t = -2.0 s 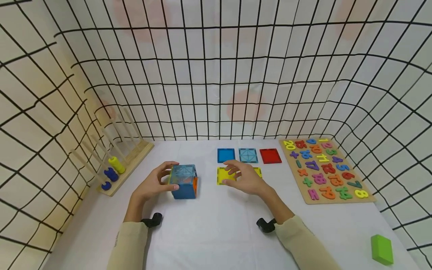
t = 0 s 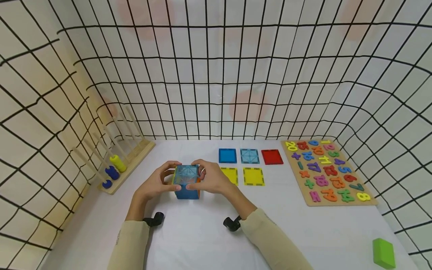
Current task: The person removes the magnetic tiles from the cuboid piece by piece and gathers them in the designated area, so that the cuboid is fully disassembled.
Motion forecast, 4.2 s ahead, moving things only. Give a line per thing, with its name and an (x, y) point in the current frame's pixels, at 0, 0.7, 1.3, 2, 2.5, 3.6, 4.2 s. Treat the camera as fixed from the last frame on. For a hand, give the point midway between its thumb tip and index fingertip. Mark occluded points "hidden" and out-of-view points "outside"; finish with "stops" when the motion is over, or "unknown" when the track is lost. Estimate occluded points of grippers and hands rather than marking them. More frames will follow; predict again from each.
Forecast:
light blue magnetic tile: (186, 174) (187, 175) (195, 172) (240, 165) (268, 167) (277, 177) (277, 177)
right hand: (192, 175) (193, 175) (202, 173) (245, 166) (272, 168) (281, 177) (277, 175)

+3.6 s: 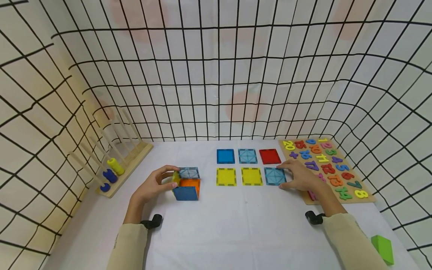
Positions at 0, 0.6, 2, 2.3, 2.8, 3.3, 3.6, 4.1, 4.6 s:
blue magnetic tile: (186, 194) (186, 194) (186, 194) (186, 194) (186, 194) (186, 191) (185, 191) (191, 187) (205, 189)
right hand: (279, 176) (275, 175) (206, 184) (201, 186) (193, 187) (186, 187) (186, 186) (194, 179) (211, 180)

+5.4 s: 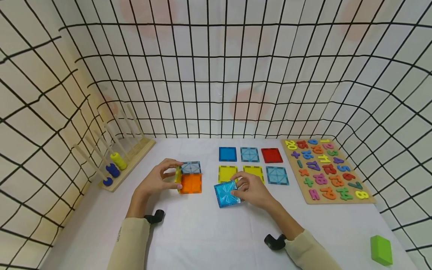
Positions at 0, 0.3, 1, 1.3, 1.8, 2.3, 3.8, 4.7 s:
right hand: (234, 186) (236, 190) (236, 192) (236, 192) (237, 184) (221, 169) (194, 167) (198, 163)

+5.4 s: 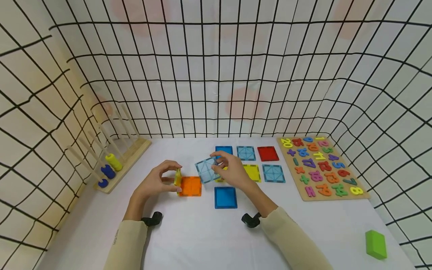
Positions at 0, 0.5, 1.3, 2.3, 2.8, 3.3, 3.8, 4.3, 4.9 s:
light blue magnetic tile: (208, 170) (233, 177) (252, 187) (255, 195) stops
right hand: (214, 161) (240, 169) (260, 180) (262, 188) (261, 189) (255, 180) (235, 176) (209, 179) (198, 183)

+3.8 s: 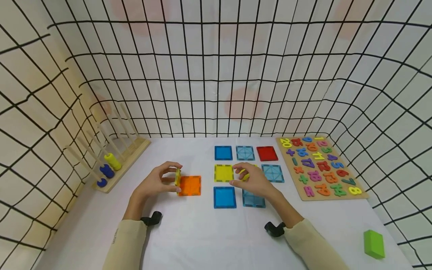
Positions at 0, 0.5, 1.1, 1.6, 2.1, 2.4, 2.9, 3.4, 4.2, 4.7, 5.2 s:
orange magnetic tile: (190, 186) (190, 186) (190, 186) (190, 185) (190, 185) (190, 185) (192, 184) (208, 179) (249, 178) (268, 184) (275, 191)
right hand: (234, 175) (208, 179) (197, 183) (192, 185) (191, 186) (192, 187) (193, 184) (209, 179) (249, 179) (268, 185) (274, 191)

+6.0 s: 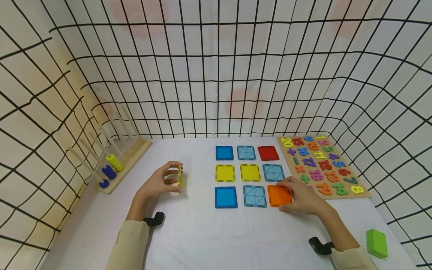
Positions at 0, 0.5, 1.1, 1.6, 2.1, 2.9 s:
yellow magnetic tile: (180, 177) (180, 178) (187, 178) (206, 191) (226, 216) (228, 226)
left hand: (186, 177) (185, 180) (194, 179) (215, 191) (233, 217) (236, 226)

